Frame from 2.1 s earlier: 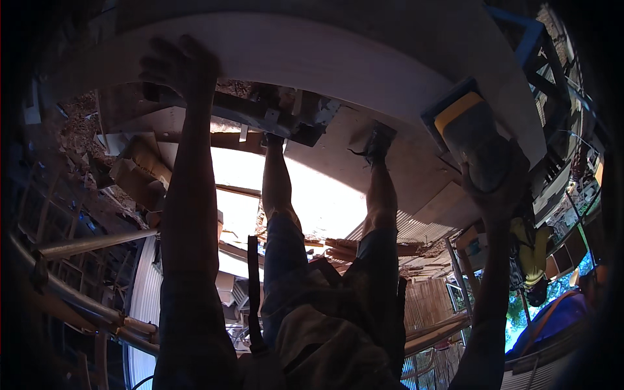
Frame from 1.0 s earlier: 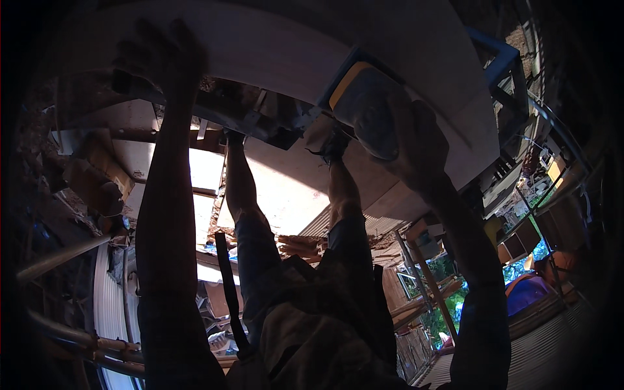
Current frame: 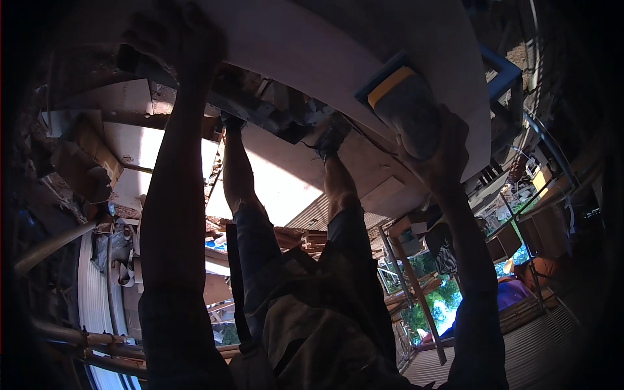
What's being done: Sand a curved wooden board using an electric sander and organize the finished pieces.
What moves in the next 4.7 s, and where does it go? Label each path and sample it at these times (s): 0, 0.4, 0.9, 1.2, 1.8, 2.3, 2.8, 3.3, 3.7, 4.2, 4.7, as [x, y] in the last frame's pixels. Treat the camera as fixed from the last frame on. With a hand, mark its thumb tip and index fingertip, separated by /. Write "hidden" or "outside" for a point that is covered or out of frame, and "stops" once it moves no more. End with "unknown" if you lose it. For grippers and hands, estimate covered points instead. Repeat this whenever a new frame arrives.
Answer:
yellow and black electric sander: [403, 105] [325, 44] [410, 126] [326, 78] [319, 83] [390, 142] [399, 144] [334, 97] [292, 80] [159, 20] [246, 61]
left hand: [203, 6]/outside [203, 7]/outside [190, 2]/outside [189, 4]/outside [191, 4]/outside [177, 10]/outside unknown
right hand: [396, 141]/[433, 94] [337, 95]/[364, 17] [406, 154]/[438, 123] [333, 120]/[359, 59] [321, 125]/[345, 63] [382, 176]/[413, 144] [399, 177]/[425, 146] [337, 140]/[358, 86] [296, 126]/[313, 57] [184, 41]/outside [267, 106]/[251, 29]

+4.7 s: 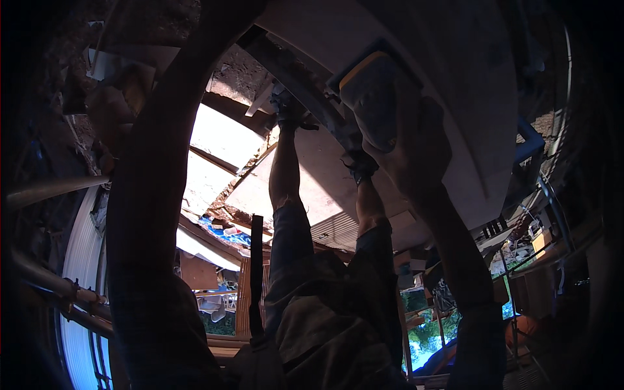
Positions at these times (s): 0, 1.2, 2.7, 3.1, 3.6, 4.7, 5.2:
yellow and black electric sander: [374, 94] [445, 174] [493, 223] [483, 231] [467, 237] [468, 247] [460, 253]
curved wooden board: [331, 34] [331, 34] [331, 34] [331, 34] [331, 34] [367, 92] [417, 64]
left hand: outside outside [429, 115]/[430, 84] [447, 182]/[461, 169] [431, 100]/[423, 67] [275, 47]/[274, 33] [440, 138]/[443, 116]
right hand: [370, 133]/[398, 77] [433, 196]/[468, 175] [492, 225]/[499, 227] [484, 242]/[491, 246] [462, 255]/[470, 255] [447, 265]/[465, 264] [444, 271]/[459, 272]

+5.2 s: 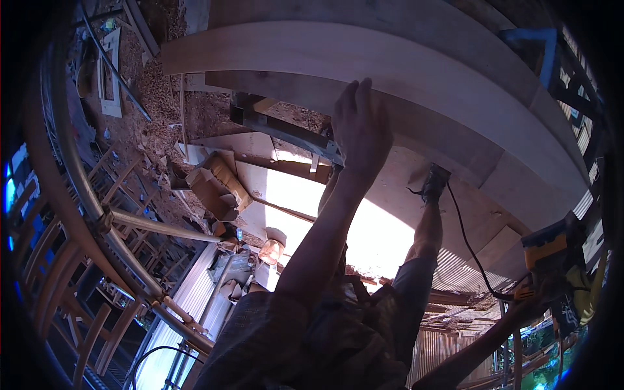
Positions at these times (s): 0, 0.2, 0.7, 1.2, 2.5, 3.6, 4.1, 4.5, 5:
yellow and black electric sander: [548, 253] [546, 251] [539, 235] [537, 211] [502, 155] [538, 166] [540, 224] [536, 254] [524, 270]
left hand: [393, 108]/[379, 86] [406, 106]/[411, 80] [258, 39]/[231, 34] [398, 101]/[402, 72] [498, 223]/[508, 176] [374, 66]/[351, 42] [381, 47]/[358, 27] [368, 47]/[338, 24] [511, 176]/[526, 160]
right hand: [532, 285]/[548, 281] [530, 281]/[546, 277] [522, 266]/[540, 262] [548, 244]/[553, 242] [472, 191]/[535, 176] [528, 195]/[574, 184] [532, 238]/[560, 243] [527, 266]/[551, 272] [516, 282]/[533, 285]

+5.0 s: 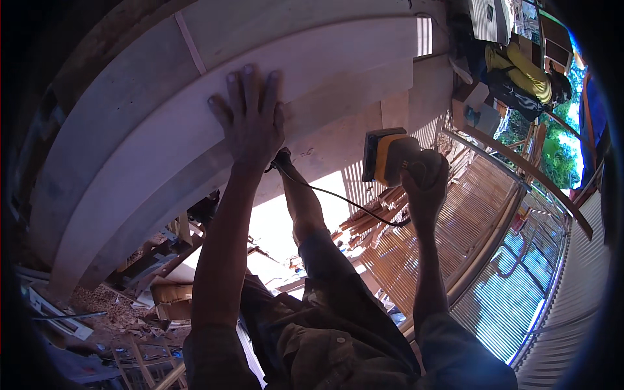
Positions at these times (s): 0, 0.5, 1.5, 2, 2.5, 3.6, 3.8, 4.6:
yellow and black electric sander: [398, 160] [409, 161] [416, 28] [393, 33] [386, 31] [378, 35] stops
curved wooden board: [200, 119] [196, 116] [226, 154] [223, 159] [220, 159] [224, 145] [215, 151] [157, 162]
left hand: [273, 107]/[268, 76] [137, 184]/[112, 165] [127, 206]/[102, 200] [125, 207]/[102, 200] [126, 207]/[102, 200] [116, 221]/[108, 240] [130, 238]/[109, 239] [116, 243]/[115, 242]
right hand: [405, 174]/[434, 153] [411, 175]/[444, 157] [422, 35]/[456, 22] [403, 36]/[428, 27] [399, 33]/[427, 23] [348, 82]/[364, 49] [243, 154]/[235, 117] [160, 220]/[124, 199]

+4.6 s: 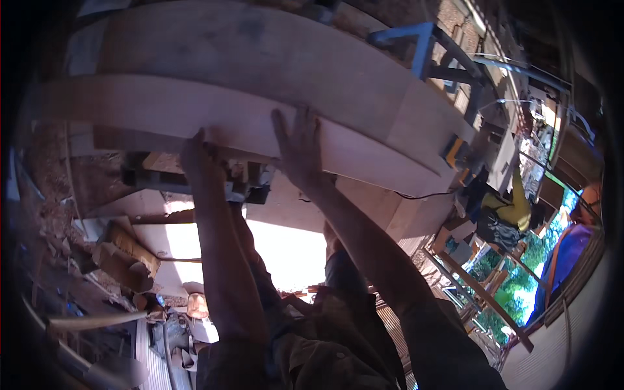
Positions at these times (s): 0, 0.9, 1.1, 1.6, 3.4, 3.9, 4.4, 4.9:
curved wooden board: [244, 121] [205, 125] [241, 134] [257, 144] [266, 134] [281, 137] [260, 126] [229, 118]
left hand: [206, 132]/[197, 132] [79, 126]/[70, 119] [119, 113]/[113, 98] [112, 148]/[105, 137] unknown
right hand: [268, 157]/[279, 112] [248, 165]/[240, 117] [251, 167]/[240, 123] [331, 138]/[361, 124] [365, 138]/[383, 125] [382, 148]/[402, 138] [379, 142]/[395, 135] [371, 130]/[390, 126]

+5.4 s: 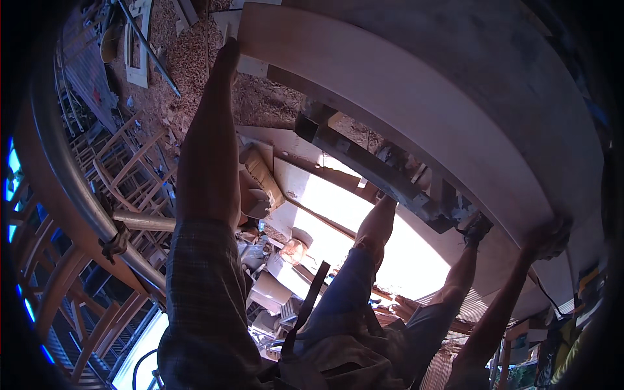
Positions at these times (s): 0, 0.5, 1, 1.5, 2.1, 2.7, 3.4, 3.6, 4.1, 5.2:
curved wooden board: [419, 105] [417, 102] [416, 101] [414, 99] [412, 99] [431, 110] [433, 117] [443, 126] [514, 194] [518, 221]
left hand: [237, 36]/[236, 46] [270, 14]/outside [253, 4]/[256, 4] [273, 5]/[273, 16] [255, 19]/[257, 17] [367, 87]/[364, 50] [269, 51]/[256, 44] [285, 73]/[263, 57] [510, 170]/[489, 123] [462, 151]/[402, 133]
right hand: [556, 221]/[570, 219] [559, 222]/[571, 223] [559, 223]/[570, 224] [559, 224]/[571, 225] [559, 222]/[571, 224] [560, 224]/[572, 225] [559, 223]/[571, 225] [557, 212]/[572, 217] [540, 202]/[558, 210] [545, 263]/[539, 266]

